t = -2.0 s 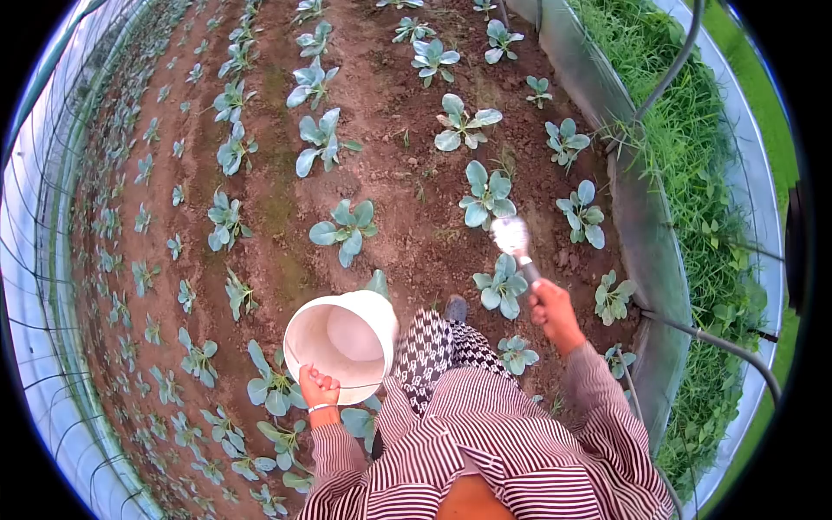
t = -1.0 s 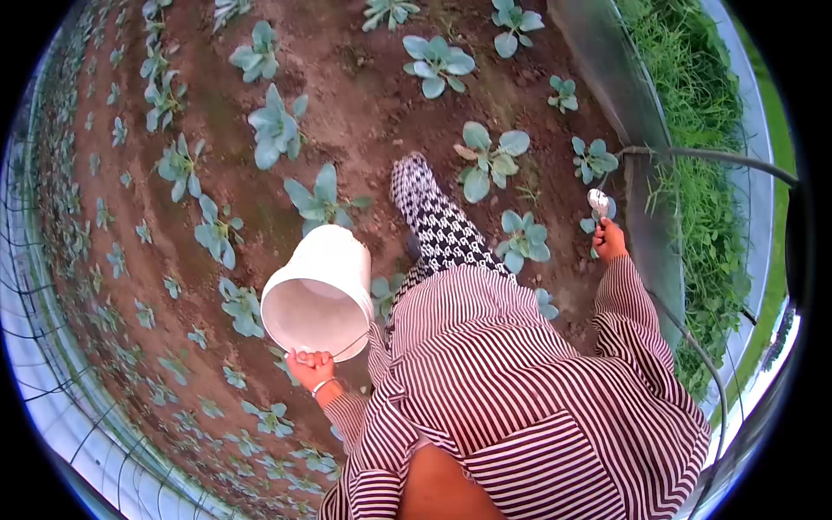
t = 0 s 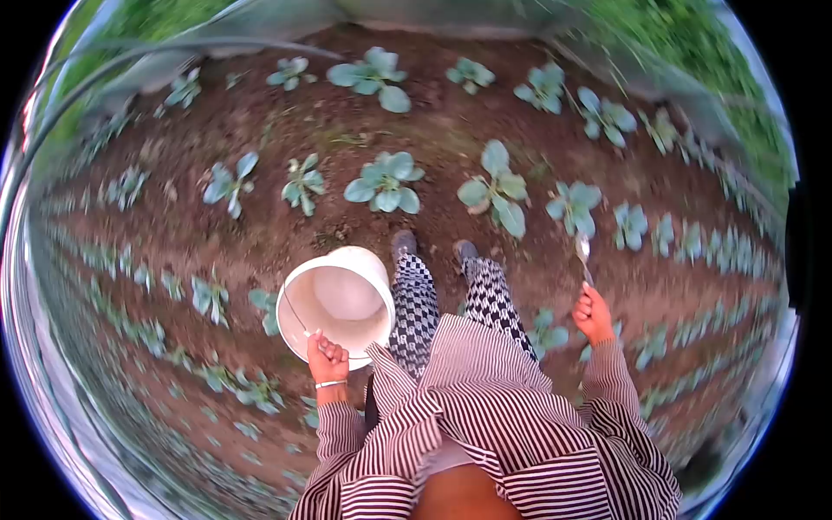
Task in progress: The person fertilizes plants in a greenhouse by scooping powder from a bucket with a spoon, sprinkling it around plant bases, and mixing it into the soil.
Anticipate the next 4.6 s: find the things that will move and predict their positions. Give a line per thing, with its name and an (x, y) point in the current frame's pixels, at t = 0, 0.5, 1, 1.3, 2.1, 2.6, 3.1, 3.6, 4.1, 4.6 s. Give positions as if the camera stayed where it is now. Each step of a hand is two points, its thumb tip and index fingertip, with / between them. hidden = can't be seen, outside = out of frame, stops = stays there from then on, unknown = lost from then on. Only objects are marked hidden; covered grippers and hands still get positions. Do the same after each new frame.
white plastic bucket: (337, 305) (490, 255) (612, 280) (601, 285) stops
metal spoon with gray handle: (585, 263) (600, 314) (644, 345) (630, 325) (596, 272) (613, 288) (622, 266) (596, 230) (592, 237) (549, 238)
left hand: (314, 330)/(319, 346) (487, 278)/(479, 292) (616, 292)/(614, 293) (606, 290)/(603, 291) (496, 257)/(493, 249) (505, 255)/(503, 249) (481, 255)/(478, 252) (468, 272)/(460, 253) (469, 265)/(463, 248) (464, 257)/(458, 241)
right hand: (589, 287)/(590, 295) (586, 335)/(584, 343) (631, 352)/(628, 355) (624, 339)/(619, 342) (592, 274)/(588, 274) (606, 297)/(602, 294) (615, 281)/(611, 276) (588, 236)/(586, 238) (585, 244)/(582, 246) (545, 251)/(541, 251)

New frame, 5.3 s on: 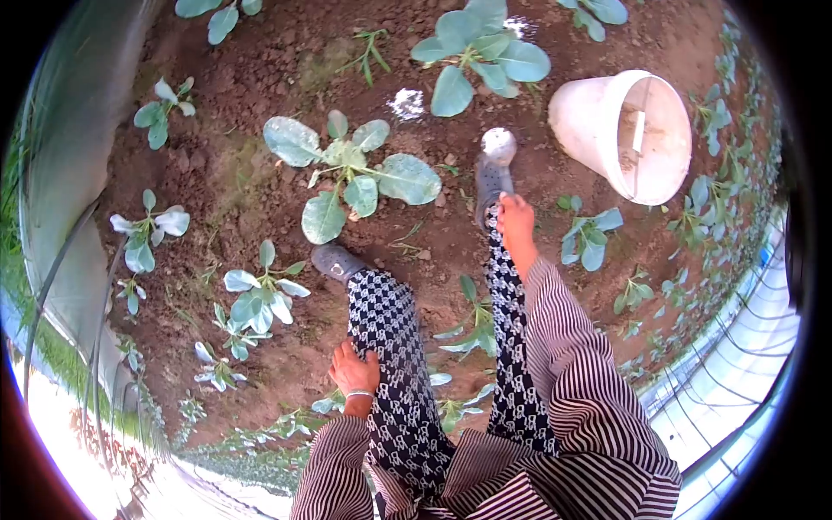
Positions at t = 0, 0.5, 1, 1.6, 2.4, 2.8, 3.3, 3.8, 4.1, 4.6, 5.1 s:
metal spoon with gray handle: (502, 166) (676, 169) (600, 108) (652, 133) (628, 110) (237, 144) (167, 203) (155, 179) (156, 180) (163, 181) (203, 103)
left hand: (370, 354)/(349, 341) (385, 346)/(364, 333) (398, 336)/(379, 324) (400, 335)/(381, 325) (395, 316)/(383, 299) (372, 274)/(369, 258) (308, 283)/(311, 264) (307, 275)/(312, 256) (315, 273)/(323, 254) (335, 268)/(337, 245) (360, 258)/(356, 240)
right hand: (504, 194)/(501, 202) (680, 202)/(668, 199) (597, 120)/(593, 129) (653, 165)/(642, 160) (650, 178)/(632, 161) (268, 161)/(271, 158) (178, 205)/(184, 201) (167, 180)/(173, 178) (167, 179)/(172, 178) (176, 180)/(182, 181) (216, 103)/(222, 109)

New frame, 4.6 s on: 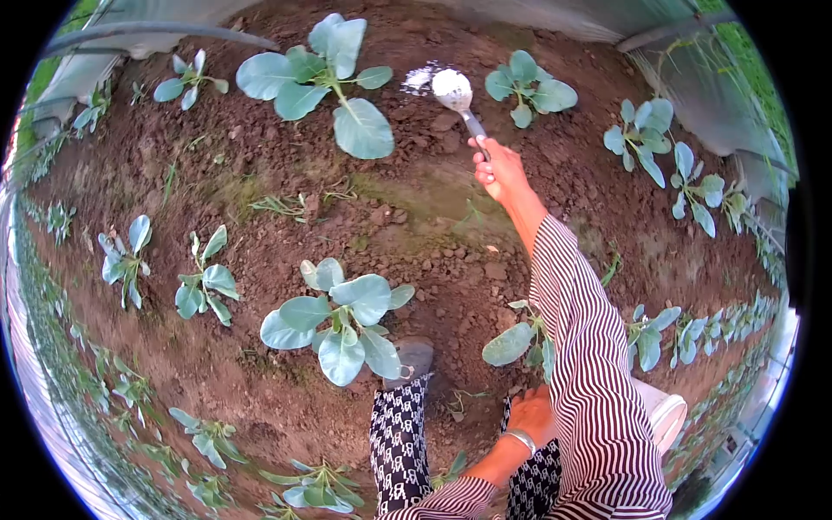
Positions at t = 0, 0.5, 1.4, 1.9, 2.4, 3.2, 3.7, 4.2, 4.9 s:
metal spoon with gray handle: (465, 113) (587, 166) (581, 166) (607, 164) (591, 134) (436, 130) (473, 133) (453, 100) (543, 168)
left hand: (561, 411)/(555, 391) (571, 415)/(567, 398) (570, 402)/(568, 383) (583, 400)/(579, 380) (580, 401)/(570, 384) (559, 398)/(554, 374) (556, 396)/(554, 377) (561, 394)/(552, 371) (574, 390)/(570, 370)
right hand: (480, 139)/(472, 145) (596, 186)/(586, 191) (583, 203)/(589, 180) (599, 202)/(613, 184) (573, 141)/(581, 146) (456, 164)/(455, 143) (490, 167)/(494, 153) (467, 115)/(462, 116) (564, 192)/(559, 191)

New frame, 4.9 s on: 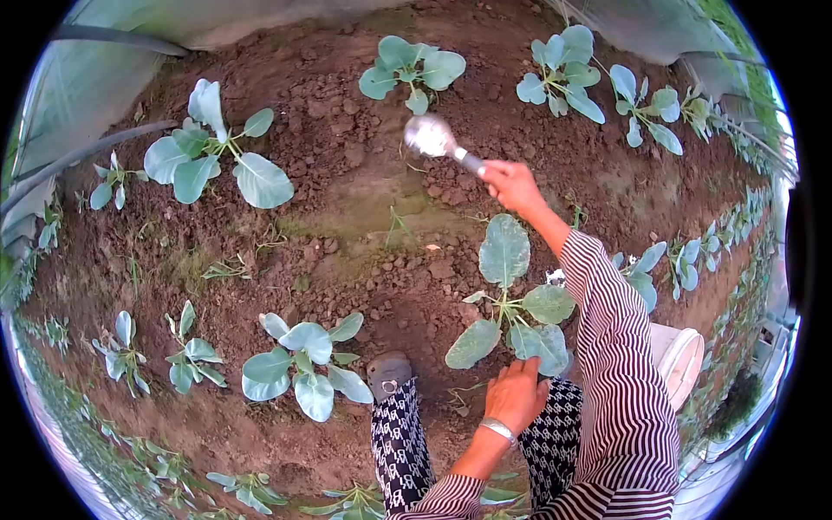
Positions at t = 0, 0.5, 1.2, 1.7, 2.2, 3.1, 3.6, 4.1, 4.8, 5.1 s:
metal spoon with gray handle: (451, 151) (526, 138) (587, 307) (593, 334) (555, 421) (438, 339) (485, 387) (697, 410) (646, 343) (672, 357)
left hand: (543, 382)/(535, 361) (539, 380)/(532, 361) (543, 412)/(537, 391) (546, 407)/(545, 367) (539, 407)/(532, 393) (485, 406)/(480, 405) (509, 431)/(507, 429) (578, 463)/(572, 464) (586, 456)/(583, 456) (621, 454)/(617, 453)
right hand: (482, 169)/(478, 169) (531, 126)/(529, 136) (598, 335)/(590, 332) (602, 363)/(592, 360) (559, 416)/(554, 423) (469, 374)/(455, 347) (501, 414)/(500, 388) (692, 435)/(689, 427) (644, 351)/(641, 349) (669, 376)/(664, 369)

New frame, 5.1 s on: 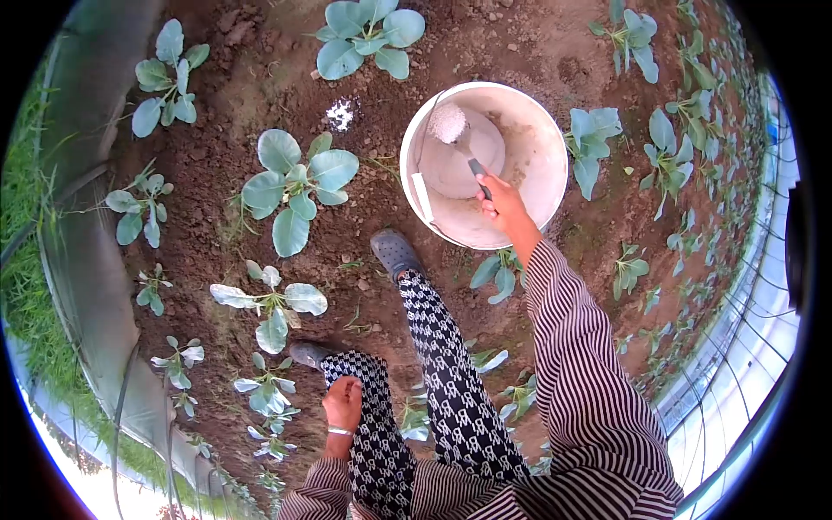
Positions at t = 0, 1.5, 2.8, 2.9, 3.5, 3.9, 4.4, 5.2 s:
metal spoon with gray handle: (464, 148) (298, 363) (304, 351) (311, 351) (322, 273) (351, 249) (330, 240) (306, 318)
left hand: (355, 383)/(355, 381) (342, 445)/(332, 437) (344, 446)/(338, 440) (345, 445)/(338, 439) (351, 436)/(343, 430) (352, 436)/(344, 431) (348, 437)/(342, 432) (346, 443)/(341, 439)
right hand: (480, 180)/(478, 167) (312, 373)/(310, 360) (317, 362)/(315, 349) (326, 362)/(324, 349) (335, 290)/(339, 274) (356, 275)/(358, 268) (334, 258)/(340, 252) (328, 347)/(332, 344)

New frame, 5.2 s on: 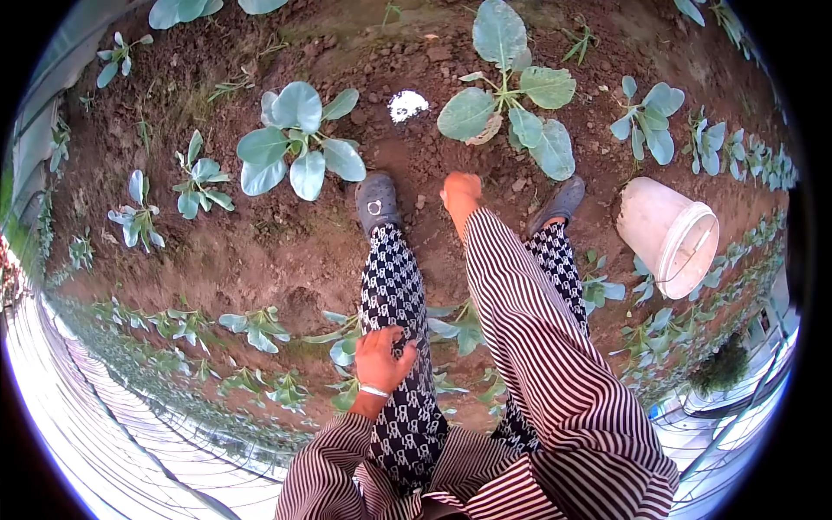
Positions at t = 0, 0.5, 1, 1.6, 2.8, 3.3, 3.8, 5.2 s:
metal spoon with gray handle: (522, 159) (445, 167) (449, 178) (669, 244) (669, 213) (697, 271) (717, 201) (661, 153)
right hand: (444, 195)/(452, 197) (434, 189)/(437, 184) (435, 190)/(436, 191) (666, 276)/(659, 265) (665, 222)/(657, 226) (692, 296)/(689, 290) (714, 222)/(710, 214) (654, 149)/(652, 152)

